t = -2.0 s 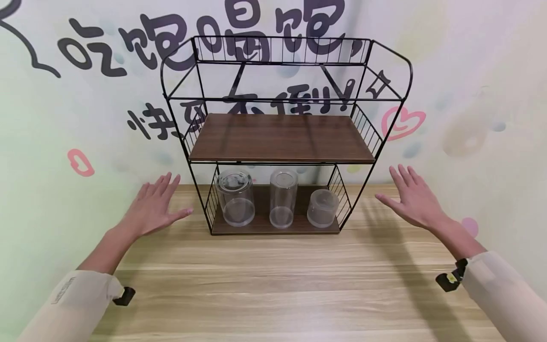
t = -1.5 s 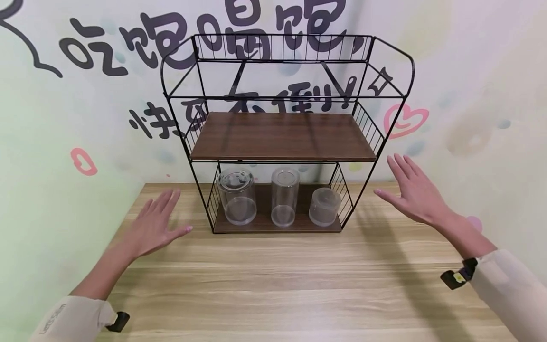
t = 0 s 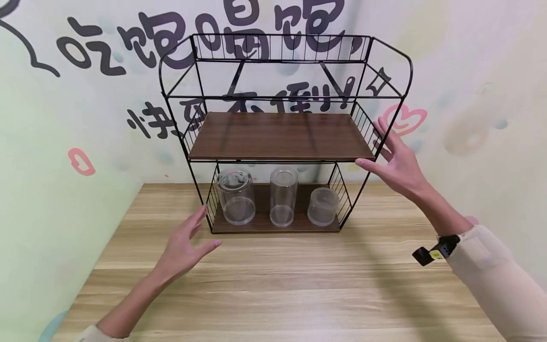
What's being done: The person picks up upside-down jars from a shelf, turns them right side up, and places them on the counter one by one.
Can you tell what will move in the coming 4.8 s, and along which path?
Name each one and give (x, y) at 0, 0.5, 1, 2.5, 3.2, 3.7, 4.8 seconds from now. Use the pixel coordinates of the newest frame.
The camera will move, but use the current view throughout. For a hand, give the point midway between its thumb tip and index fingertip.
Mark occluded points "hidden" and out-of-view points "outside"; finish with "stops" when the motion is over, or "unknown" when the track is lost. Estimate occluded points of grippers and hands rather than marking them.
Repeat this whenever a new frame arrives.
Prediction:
large wide clear plastic jar: (236, 197) (236, 197) (236, 197) (239, 198) (241, 201) (243, 207) (265, 209)
left hand: (213, 222) (223, 209) (229, 194) (236, 185) (238, 190) (238, 197) (242, 201)
right hand: (367, 139) (362, 139) (361, 139) (361, 140) (364, 142) (370, 156) (321, 220)

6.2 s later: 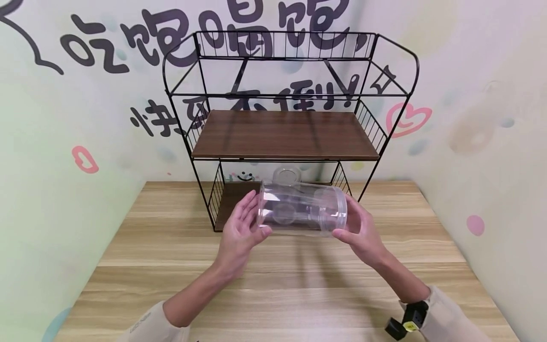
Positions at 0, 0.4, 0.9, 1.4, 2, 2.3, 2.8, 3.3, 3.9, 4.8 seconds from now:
large wide clear plastic jar: (302, 209) (322, 207) (341, 213) (363, 226) (377, 234) (378, 235) stops
left hand: (261, 207) (232, 196) (188, 157) (198, 142) (206, 132) stops
right hand: (329, 210) (353, 206) (367, 209) (376, 216) (384, 222) (384, 224) (382, 228) (374, 223) (328, 211) (296, 188)

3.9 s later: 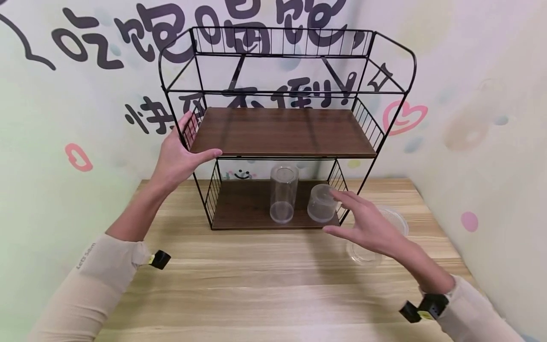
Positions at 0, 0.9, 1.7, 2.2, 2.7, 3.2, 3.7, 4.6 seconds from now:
right hand: (325, 209) (294, 186) (285, 176) (286, 177) (289, 182) (301, 187) (323, 184) (332, 185)

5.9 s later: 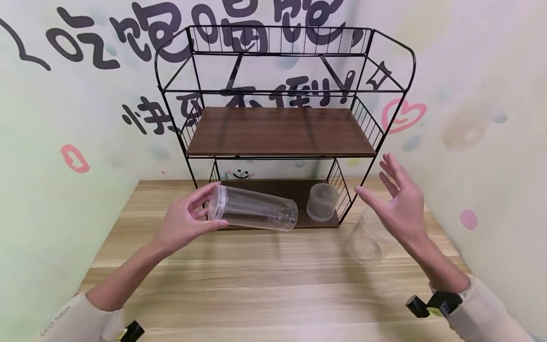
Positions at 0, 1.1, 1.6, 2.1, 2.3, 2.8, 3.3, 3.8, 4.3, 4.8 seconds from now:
tall narrow clear plastic jar: (253, 208) (211, 220) (195, 224) (192, 227) stops
left hand: (223, 203) (202, 206) (193, 210) (191, 214) (191, 215) (194, 212) (218, 206) (251, 212) (276, 209) (292, 205)
right hand: (370, 171) (362, 135) stops

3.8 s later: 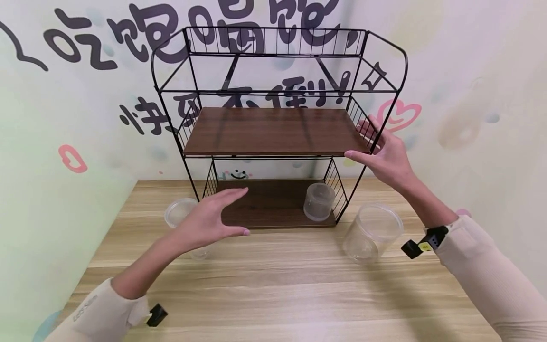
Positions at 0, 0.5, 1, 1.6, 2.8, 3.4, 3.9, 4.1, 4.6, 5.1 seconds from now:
short frosted plastic jar: (319, 202) (319, 202) (319, 202) (319, 202) (319, 202) (320, 204) (315, 202) (311, 201) (300, 202) (301, 202)
left hand: (247, 211) (273, 208) (289, 204) (301, 197) (317, 194) (319, 196) (315, 195) (310, 194) (297, 195) (289, 192)
right hand: (355, 134) (355, 134) (355, 134) (355, 134) (354, 135) (355, 135) (358, 138) (361, 142) (374, 164) (331, 203)

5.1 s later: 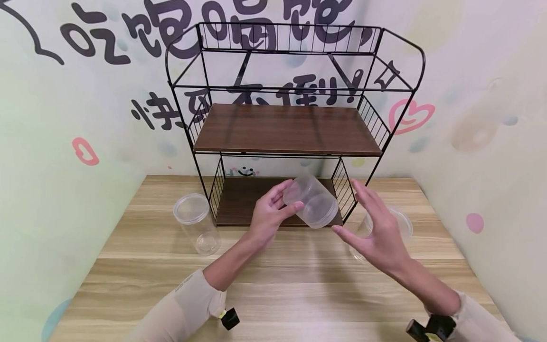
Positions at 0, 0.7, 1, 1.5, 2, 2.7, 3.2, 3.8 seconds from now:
short frosted plastic jar: (311, 201) (310, 199) (310, 201) (303, 211) (298, 222) (290, 239) (290, 244) (289, 248)
left hand: (298, 191) (290, 191) (289, 199) (260, 192) (207, 169) (193, 135) (204, 131) (207, 130)
right hand: (341, 203) (324, 205) (324, 205) (316, 210) (303, 219) (290, 235) (287, 242) (285, 248)

